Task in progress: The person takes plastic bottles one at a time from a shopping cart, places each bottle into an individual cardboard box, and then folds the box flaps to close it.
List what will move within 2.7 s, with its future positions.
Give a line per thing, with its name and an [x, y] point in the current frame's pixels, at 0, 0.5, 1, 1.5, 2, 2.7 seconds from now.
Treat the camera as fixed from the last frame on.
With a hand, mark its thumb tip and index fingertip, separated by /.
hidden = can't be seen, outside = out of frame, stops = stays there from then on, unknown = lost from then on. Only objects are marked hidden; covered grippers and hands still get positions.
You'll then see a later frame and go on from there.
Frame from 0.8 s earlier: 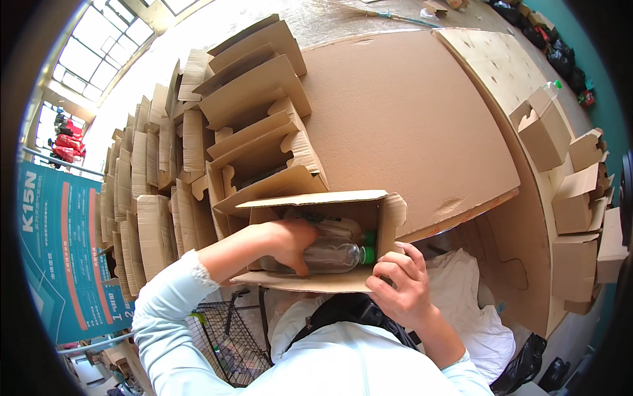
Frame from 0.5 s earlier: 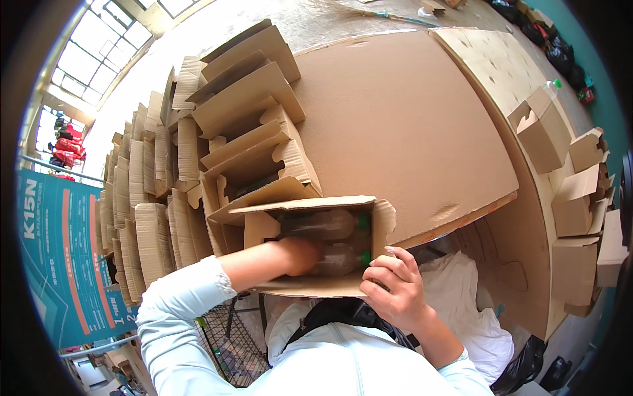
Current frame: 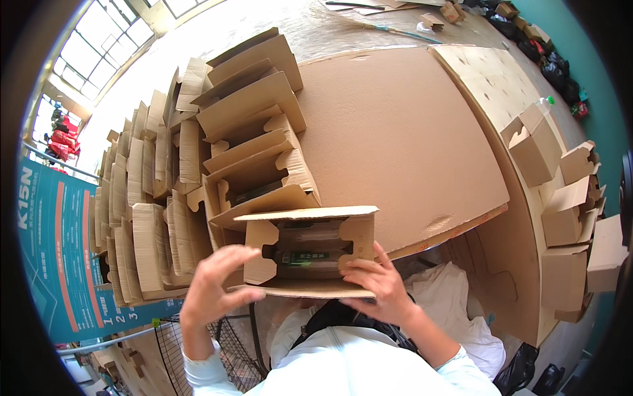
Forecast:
brown cardboard box: [309, 251] [312, 243] [325, 240] [385, 196] [327, 75] [308, 74]
left hand: [267, 295]/[258, 254] [293, 263]/[285, 226] [286, 274]/[304, 215] [362, 245]/[365, 191] [324, 85]/[299, 63] [307, 79]/[278, 60]
right hand: [344, 300]/[345, 272] [348, 249]/[356, 218] [351, 277]/[356, 232] [420, 216]/[414, 173] [491, 145]/[504, 118] [522, 128]/[530, 121]

